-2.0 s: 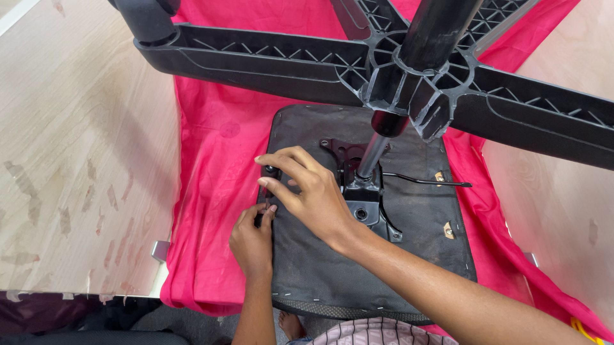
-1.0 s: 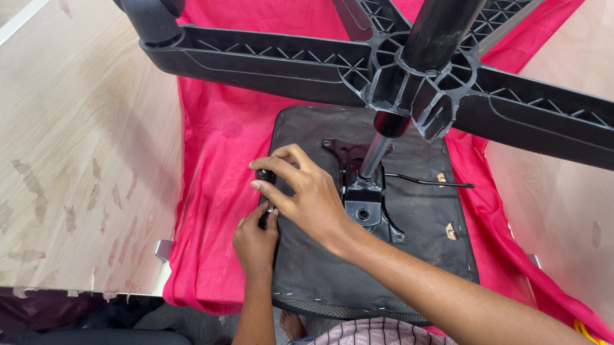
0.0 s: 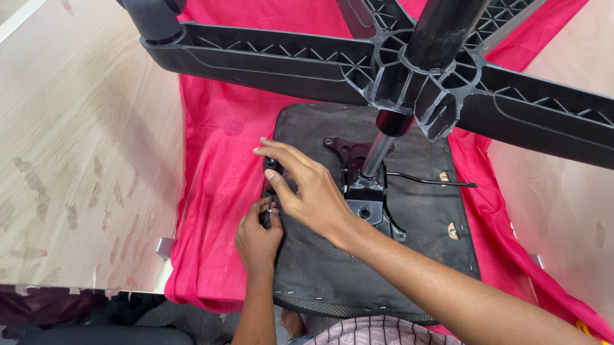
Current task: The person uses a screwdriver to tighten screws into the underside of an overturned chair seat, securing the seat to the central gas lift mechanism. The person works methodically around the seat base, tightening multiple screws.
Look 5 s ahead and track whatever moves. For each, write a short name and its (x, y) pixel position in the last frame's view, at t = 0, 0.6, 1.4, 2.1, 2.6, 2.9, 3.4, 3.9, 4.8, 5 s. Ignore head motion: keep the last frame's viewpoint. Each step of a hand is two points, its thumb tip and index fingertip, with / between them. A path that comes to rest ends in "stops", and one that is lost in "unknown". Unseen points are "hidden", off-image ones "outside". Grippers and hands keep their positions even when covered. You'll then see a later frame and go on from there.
black and red screwdriver: (272, 172) (270, 173) (268, 172) (277, 175) (309, 165) (311, 166) stops
right hand: (263, 171)/(254, 147) (264, 178)/(257, 151) (265, 171)/(255, 143) (271, 171)/(267, 150) (303, 149)/(304, 130) (306, 152)/(306, 133) stops

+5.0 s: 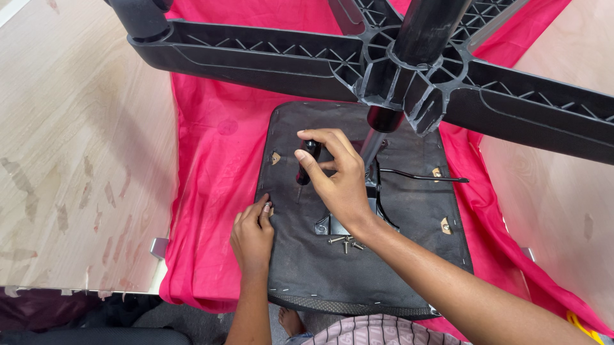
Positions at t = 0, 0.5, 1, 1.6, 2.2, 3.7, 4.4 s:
black and red screwdriver: (305, 168) (301, 167) (296, 167) (300, 166) (299, 165) (279, 227) (252, 249)
silver screw: (269, 205) (269, 204) (265, 207) (265, 206) (335, 236) hidden (331, 237)
left hand: (267, 207)/(266, 197) (269, 207)/(268, 197) (279, 207)/(260, 201) (275, 204)/(262, 207) (336, 241)/(330, 229) (259, 279)/(257, 266) (259, 277)/(249, 265)
right hand: (297, 154)/(298, 134) (291, 167)/(291, 147) (285, 170)/(285, 151) (288, 166)/(288, 145) (288, 164)/(288, 144) (280, 224)/(280, 202) (247, 269)/(236, 240)

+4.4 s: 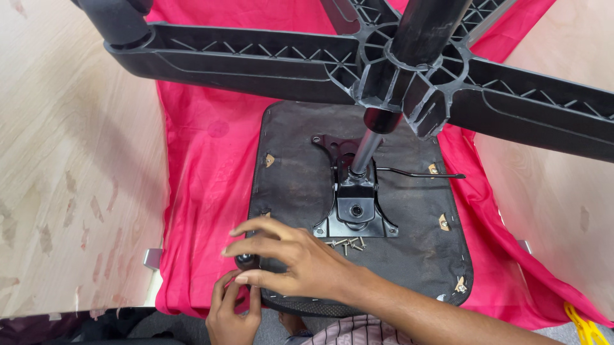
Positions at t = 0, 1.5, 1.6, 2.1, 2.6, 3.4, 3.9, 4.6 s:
left hand: (256, 284)/(245, 273) (261, 287)/(247, 276) (260, 287)/(247, 276) (257, 286)/(244, 275) (258, 283)/(244, 276) (253, 287)/(243, 275) (247, 248)/(249, 235) (251, 241)/(253, 226)
right hand: (243, 283)/(231, 253) (243, 288)/(231, 263) (238, 288)/(227, 267) (241, 284)/(229, 265) (240, 275)/(225, 252) (243, 281)/(231, 249) (240, 285)/(226, 258) (244, 275)/(226, 252)

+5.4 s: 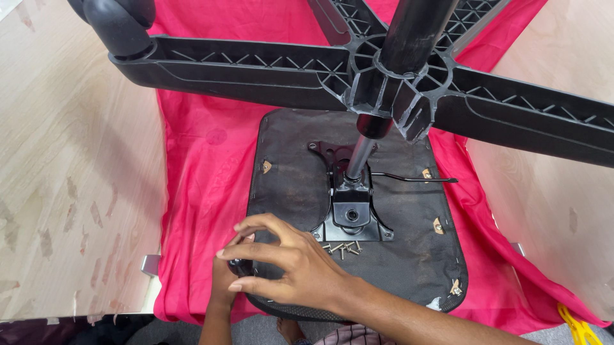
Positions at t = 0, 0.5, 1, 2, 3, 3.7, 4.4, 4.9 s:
black and red screwdriver: (241, 267) (245, 262) (238, 258) (241, 255) (235, 255) stops
right hand: (239, 288)/(227, 258) (240, 275)/(228, 254) (246, 267)/(228, 244) (240, 270)/(226, 248) (238, 273)/(220, 244) (235, 268)/(213, 238) (227, 274)/(213, 250) (237, 268)/(219, 241)

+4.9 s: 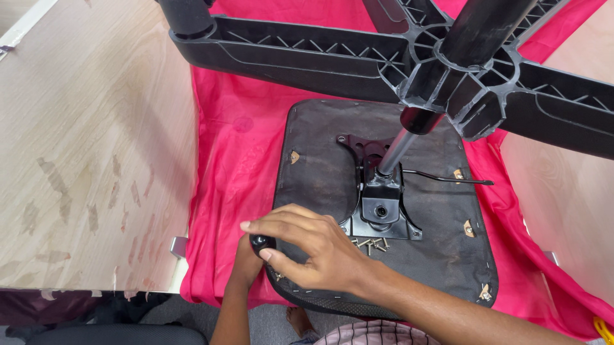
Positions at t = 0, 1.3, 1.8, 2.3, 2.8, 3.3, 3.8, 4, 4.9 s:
right hand: (269, 258)/(251, 229) (263, 271)/(253, 243) (263, 257)/(253, 233) (262, 253)/(248, 231) (265, 259)/(255, 235) (264, 253)/(255, 233) (268, 251)/(252, 224) (263, 266)/(254, 238) (270, 257)/(247, 234)

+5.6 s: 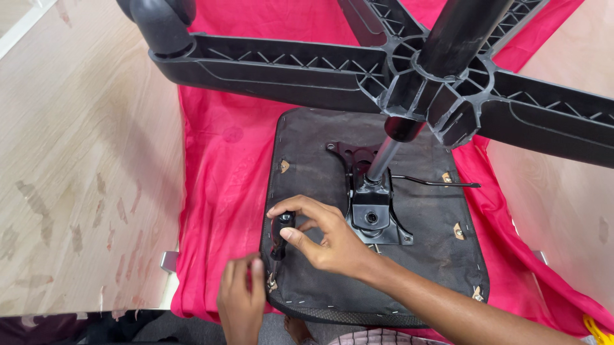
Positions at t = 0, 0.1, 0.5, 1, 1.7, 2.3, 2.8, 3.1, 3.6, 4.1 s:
black and red screwdriver: (281, 238) (282, 238) (292, 231) (340, 204) (359, 202) (350, 204) (347, 199) (346, 197) stops
left hand: (256, 265)/(254, 259) (271, 280)/(264, 270) (270, 289)/(267, 278) (274, 282)/(267, 274) (278, 275)/(265, 278) (277, 283)/(276, 278) (279, 268)/(265, 276) (287, 278)/(275, 273) (275, 268)/(258, 277) (276, 278)/(265, 279)
right hand: (284, 231)/(272, 213) (286, 228)/(273, 210) (296, 219)/(286, 198) (342, 187)/(338, 167) (361, 189)/(357, 169) (341, 205)/(332, 186) (332, 189)/(326, 169) (327, 178)/(322, 161) stops

